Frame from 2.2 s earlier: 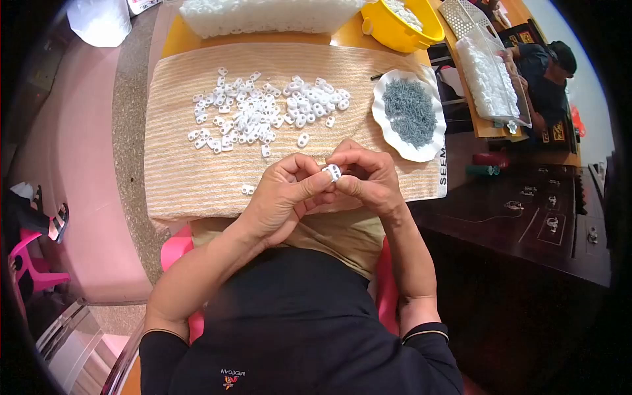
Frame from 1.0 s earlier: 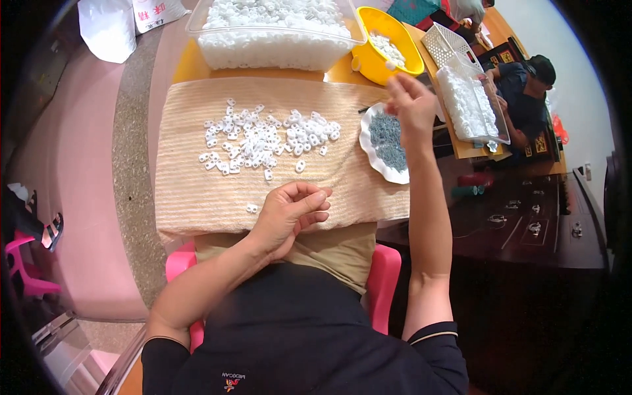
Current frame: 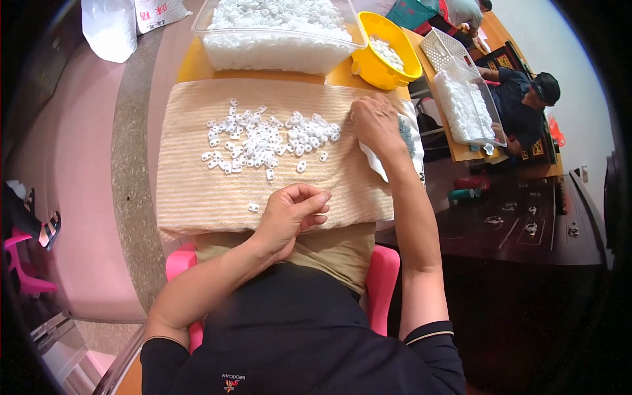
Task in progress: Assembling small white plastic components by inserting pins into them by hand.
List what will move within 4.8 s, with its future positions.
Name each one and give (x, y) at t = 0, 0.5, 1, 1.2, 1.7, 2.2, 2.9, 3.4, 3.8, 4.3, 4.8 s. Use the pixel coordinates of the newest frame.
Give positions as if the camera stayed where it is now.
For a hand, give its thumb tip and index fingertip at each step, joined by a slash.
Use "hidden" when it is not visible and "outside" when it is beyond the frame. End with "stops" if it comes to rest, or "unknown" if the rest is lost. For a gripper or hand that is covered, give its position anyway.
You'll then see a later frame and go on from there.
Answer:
small white plastic insert: (324, 156) (324, 156) (324, 156) (322, 164) (318, 185) hidden hidden hidden hidden (328, 202) (328, 203)
left hand: (322, 196)/(322, 196) (324, 198)/(324, 198) (321, 198)/(322, 199) (323, 196)/(324, 197) (315, 187)/(315, 184) (324, 198)/(327, 194) (326, 202)/(326, 199) (326, 204)/(325, 202) (327, 207)/(326, 205) (325, 205)/(327, 197) (324, 202)/(327, 197)
right hand: (364, 116)/(361, 115) (366, 103)/(365, 100) (350, 126)/(348, 122) (326, 160)/(327, 152) (325, 189)/(325, 184) (331, 195)/(327, 194) (368, 167)/(381, 158) (370, 165)/(378, 156) (367, 159)/(373, 153) (359, 171)/(361, 167) (335, 207)/(340, 204)

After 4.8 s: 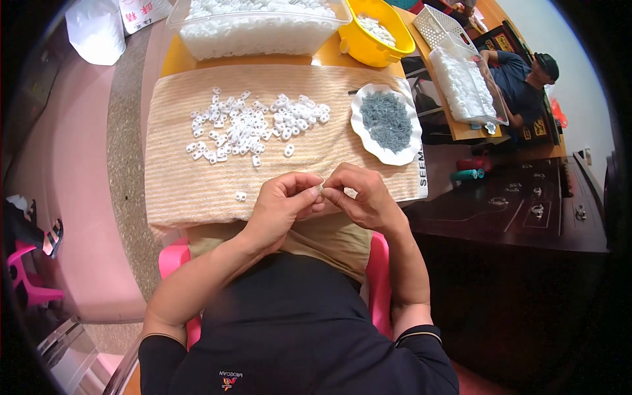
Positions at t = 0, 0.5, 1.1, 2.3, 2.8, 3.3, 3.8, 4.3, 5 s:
small white plastic insert: (320, 188) (325, 191) (319, 187) (314, 183) (314, 181) (313, 181) (313, 182) (313, 183) (303, 168)
right hand: (327, 192)/(332, 189) (333, 198)/(337, 194) (326, 190)/(326, 188) (324, 184)/(319, 184) (324, 181)/(321, 183) (322, 183)/(320, 183) (321, 183)/(319, 187) (319, 181)/(313, 188) (317, 156)/(313, 158)

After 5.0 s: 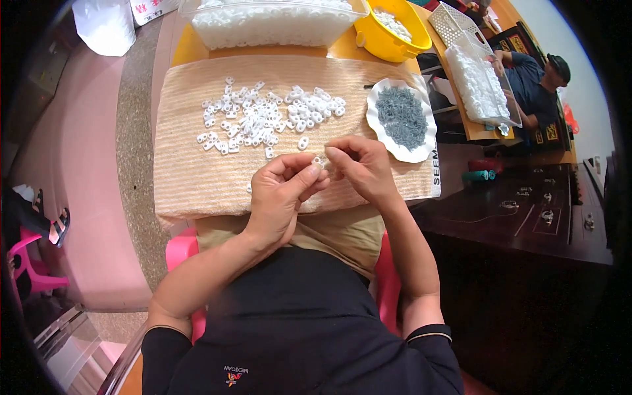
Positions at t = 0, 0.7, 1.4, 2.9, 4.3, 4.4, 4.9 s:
small white plastic insert: (317, 162) (297, 144) hidden (295, 141) (301, 148) (300, 148) (305, 153)
white oval plastic shell: (303, 143) (308, 146) (313, 149) hidden hidden (321, 149) (321, 150)
left hand: (313, 169)/(313, 159) (291, 150)/(291, 139) unknown
right hand: (331, 150)/(326, 152) (306, 157)/(308, 145) (325, 158)/(322, 146) (314, 160)/(316, 155) (326, 156)/(323, 146) (326, 154)/(324, 144) (321, 160)/(318, 144)

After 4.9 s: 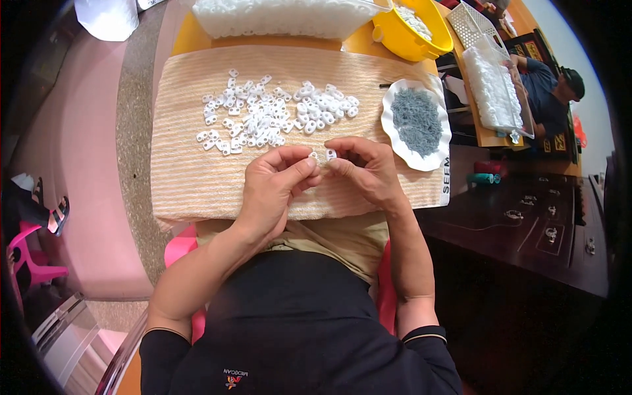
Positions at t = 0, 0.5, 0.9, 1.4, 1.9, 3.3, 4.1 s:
small white plastic insert: (314, 157) (315, 158) (318, 160) (320, 162) (322, 164) (331, 171) hidden
white oval plastic shell: (331, 155) (330, 156) (330, 158) (327, 163) (328, 165) (337, 171) (341, 174)
right hand: (330, 164)/(328, 146) (331, 164)/(327, 147) (331, 167)/(326, 149) (328, 171)/(323, 153) (329, 175)/(323, 155) (338, 181)/(330, 160) (338, 182)/(334, 170)

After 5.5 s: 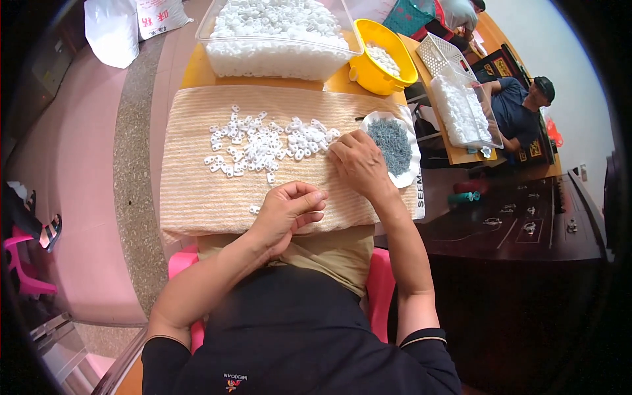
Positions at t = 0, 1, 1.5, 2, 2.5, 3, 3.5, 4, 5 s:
left hand: (318, 194)/(317, 194) (319, 196)/(319, 195) (321, 196)/(319, 199) (322, 196)/(321, 197) (307, 184)/(308, 181) (309, 186)/(310, 182) (309, 186)/(310, 180) (311, 187)/(310, 182) (302, 183)/(300, 180)
right hand: (336, 154)/(339, 150) (331, 154)/(335, 147) (320, 153)/(321, 146) (291, 157)/(295, 156) (315, 164)/(317, 165) (318, 182)/(314, 178) (319, 184)/(312, 181) (319, 187)/(311, 183) (312, 190)/(311, 181)

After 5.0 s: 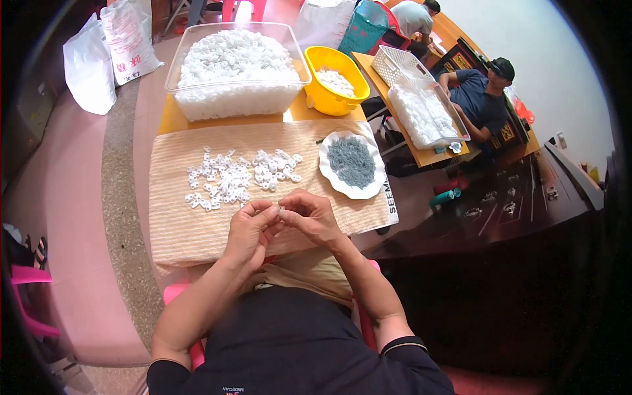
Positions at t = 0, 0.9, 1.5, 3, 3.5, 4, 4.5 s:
small white plastic insert: (280, 208) (278, 205) (284, 211) (287, 214) (288, 215) (291, 216) (298, 224)
left hand: (273, 208)/(270, 205) (273, 205)/(275, 201) (277, 211)/(279, 205) (281, 215)/(283, 211) (283, 217)/(284, 212) (286, 217)/(287, 214) (295, 224)/(298, 221)
right hand: (282, 213)/(281, 205) (298, 200)/(298, 194) (349, 189)/(352, 183) (337, 191)/(342, 186) (344, 186)/(345, 183) (349, 181)/(350, 180) (346, 185)/(346, 186)

